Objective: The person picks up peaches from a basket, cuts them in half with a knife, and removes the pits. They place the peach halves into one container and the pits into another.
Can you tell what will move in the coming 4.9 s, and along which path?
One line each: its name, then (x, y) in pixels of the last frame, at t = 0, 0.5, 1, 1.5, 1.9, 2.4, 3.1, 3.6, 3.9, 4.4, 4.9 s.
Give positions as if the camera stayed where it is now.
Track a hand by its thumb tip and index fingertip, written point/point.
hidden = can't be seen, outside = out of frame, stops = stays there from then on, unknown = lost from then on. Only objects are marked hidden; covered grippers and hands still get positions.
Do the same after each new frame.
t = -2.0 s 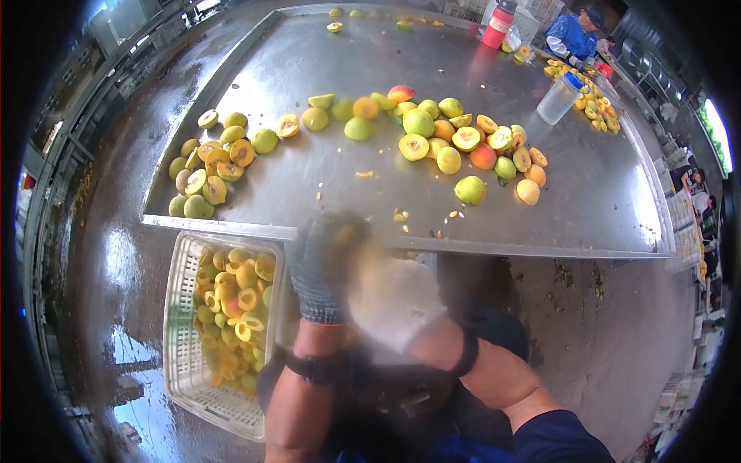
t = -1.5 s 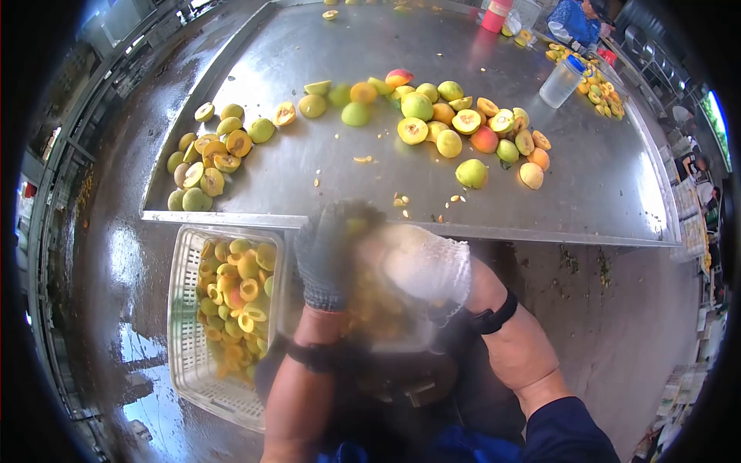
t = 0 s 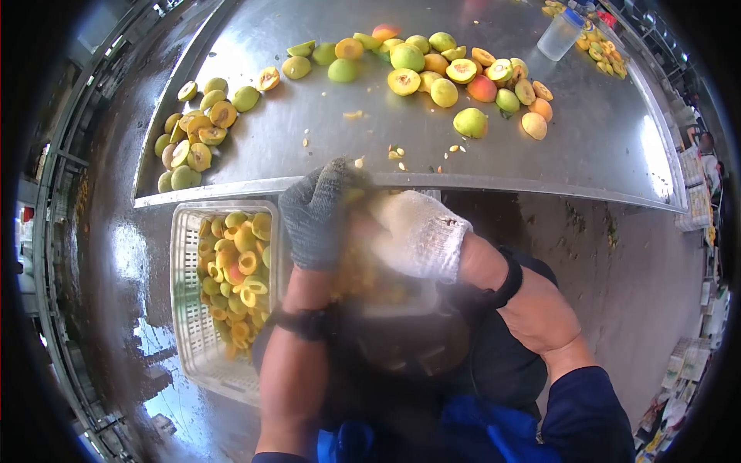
small metal pitting knife: hidden hidden hidden hidden hidden (477, 102) (427, 120) (364, 146) (364, 158) hidden hidden
yellow-green peach half: (353, 194) (355, 199) (352, 200) (315, 191) (306, 209) hidden hidden hidden hidden hidden hidden
large green peach half: (470, 123) (470, 123) (470, 123) (470, 123) (470, 123) (471, 122) (358, 192) (343, 183) (322, 182) (320, 179) (319, 186)
left hand: (356, 177)/(349, 173) (353, 184)/(359, 182) (337, 179)/(349, 176) (277, 176)/(311, 157) (302, 195)/(298, 176) (208, 212)/(197, 199) (359, 183)/(352, 164) (303, 169)/(355, 155) (271, 163)/(321, 142) (294, 164)/(320, 138) (296, 177)/(313, 156)
right hand: (356, 227)/(376, 220) (359, 233)/(378, 226) (361, 232)/(377, 223) (365, 232)/(347, 181) (381, 225)/(371, 183) (474, 137)/(482, 107) (367, 156)/(375, 192) (359, 165)/(371, 146) (364, 177)/(367, 163) (339, 206)/(346, 184) (320, 218)/(346, 208)

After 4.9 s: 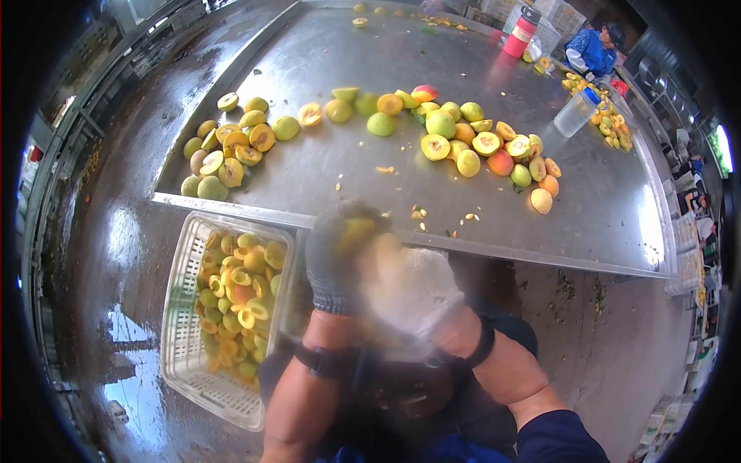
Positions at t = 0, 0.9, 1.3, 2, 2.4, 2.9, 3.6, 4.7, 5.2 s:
large green peach half: (358, 234) (393, 231) (380, 235) (384, 230) (365, 227) (339, 223) hidden hidden hidden
yellow peach half: (468, 163) (468, 163) (468, 163) (468, 163) (468, 163) (468, 163) (462, 153) (356, 232) (360, 231)
left hand: (341, 222)/(356, 206) (412, 234)/(405, 214) (402, 236)/(391, 227) (378, 214)/(380, 210) (388, 223)/(386, 228) (298, 191)/(345, 190) (246, 213)/(240, 199) (370, 228)/(364, 199) (360, 218)/(368, 204)
right hand: (359, 263)/(379, 258) (400, 257)/(397, 274) (382, 270)/(393, 268) (398, 257)/(409, 261) (386, 268)/(391, 262) (382, 281)/(377, 246) (458, 166)/(472, 153) (379, 254)/(385, 234) (366, 259)/(381, 249)

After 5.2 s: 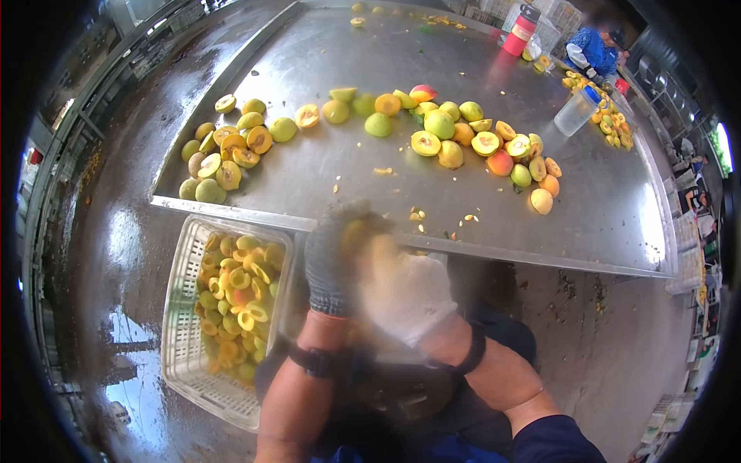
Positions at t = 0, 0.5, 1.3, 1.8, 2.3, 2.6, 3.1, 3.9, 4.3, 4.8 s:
small metal pitting knife: hidden hidden hidden hidden (393, 303) (482, 216) (540, 149) (516, 116) (499, 145) hidden
yellow peach half: (357, 235) (366, 243) (381, 254) (356, 251) hidden hidden hidden hidden hidden hidden
red-orange peach half: (499, 163) (499, 163) (499, 163) (499, 163) (499, 163) (499, 163) (499, 163) (499, 163) (499, 163) (417, 195)
yellow-orange cut peach half: (537, 168) (537, 168) (537, 168) (537, 168) (537, 168) (537, 168) (531, 171) (473, 224) stops
small pale green peach half: (535, 144) (535, 144) (535, 144) (535, 144) (535, 144) (535, 144) (535, 144) (519, 144) (494, 180) (492, 182)
left hand: (356, 222)/(364, 207) (400, 260)/(395, 238) (389, 236)/(390, 242) (329, 218)/(356, 228) (282, 236)/(282, 219) (260, 238)/(253, 217) (289, 215)/(289, 200) (304, 215)/(306, 202) (317, 215)/(319, 200) (328, 212)/(328, 201)
right hand: (363, 264)/(377, 253) (376, 283)/(393, 281) (378, 280)/(386, 298) (365, 298)/(364, 284) (405, 329)/(405, 304) (488, 219)/(485, 204) (538, 155)/(533, 154) (509, 125)/(509, 126) (489, 157)/(489, 161) (422, 199)/(429, 185)

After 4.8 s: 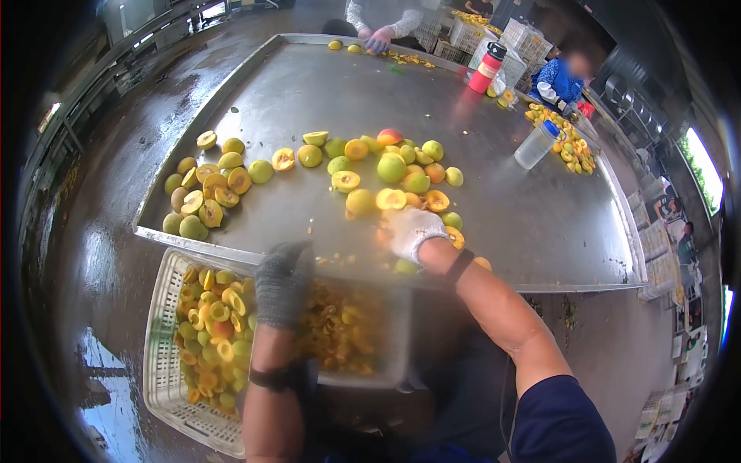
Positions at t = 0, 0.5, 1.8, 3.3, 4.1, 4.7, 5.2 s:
red-orange peach half: (383, 235) (332, 267) (322, 269) (320, 277) (342, 270) (345, 275) (347, 280)
left hand: (306, 254)/(305, 244) (341, 268)/(335, 253) (322, 264)/(324, 237) (309, 265)/(325, 253) (335, 267)/(346, 260) (350, 269)/(350, 259) (346, 265)/(348, 262)
right hand: (387, 240)/(394, 226) (347, 267)/(348, 255) (341, 291)/(349, 282) (329, 298)/(346, 293) (344, 306)/(346, 302) (354, 297)/(359, 296) (346, 314)/(350, 301)

